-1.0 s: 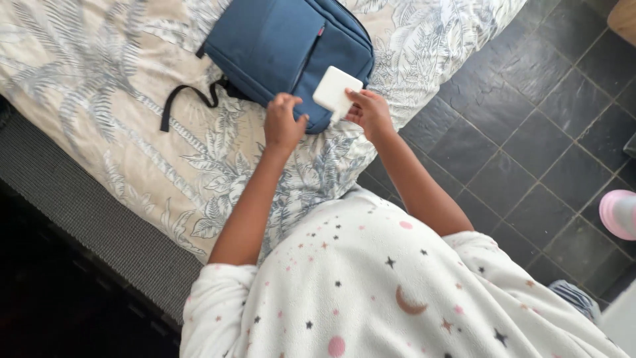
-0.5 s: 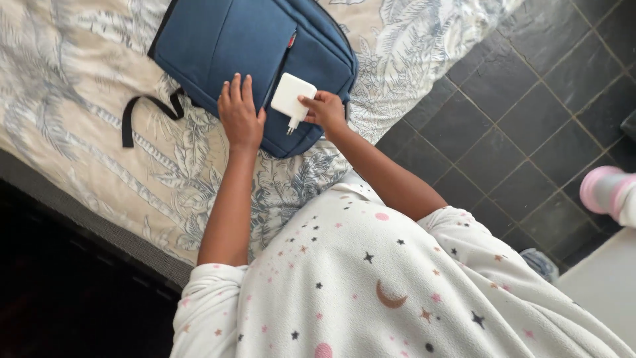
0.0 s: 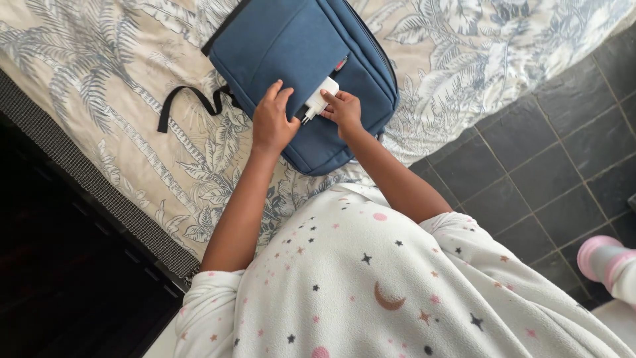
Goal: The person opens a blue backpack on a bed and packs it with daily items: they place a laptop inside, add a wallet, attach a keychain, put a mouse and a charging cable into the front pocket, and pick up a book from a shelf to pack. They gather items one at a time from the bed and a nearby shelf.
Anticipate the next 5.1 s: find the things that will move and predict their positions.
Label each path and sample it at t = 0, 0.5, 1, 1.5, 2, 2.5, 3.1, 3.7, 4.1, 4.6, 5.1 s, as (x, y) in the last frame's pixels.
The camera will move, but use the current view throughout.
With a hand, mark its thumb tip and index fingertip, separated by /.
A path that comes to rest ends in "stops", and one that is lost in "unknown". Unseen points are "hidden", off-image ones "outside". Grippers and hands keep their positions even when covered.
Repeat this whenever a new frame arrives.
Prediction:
left hand: (295, 110)/(292, 78) (299, 111)/(297, 79) (297, 113)/(308, 80) (294, 116)/(303, 83) (276, 149)/(248, 124) (218, 260)/(187, 261) outside outside outside outside outside
right hand: (317, 79)/(317, 84) (317, 72)/(316, 54) (326, 73)/(326, 66) (327, 74)/(341, 58) (274, 98)/(275, 92) (189, 232)/(196, 232) outside/(184, 353) outside outside outside outside

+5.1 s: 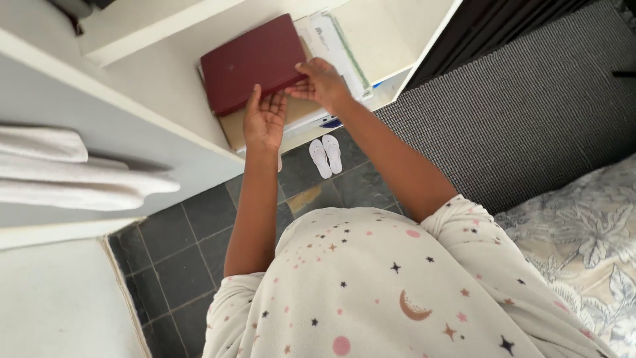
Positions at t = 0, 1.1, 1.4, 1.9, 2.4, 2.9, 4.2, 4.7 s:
dark red hardcover book: (253, 64) (543, 264) outside outside outside outside outside outside
left hand: (253, 75)/(264, 72) (520, 261)/(524, 251) (610, 344)/(608, 348) outside outside outside outside outside
right hand: (292, 57)/(298, 64) (546, 316)/(554, 291) outside outside outside outside outside outside

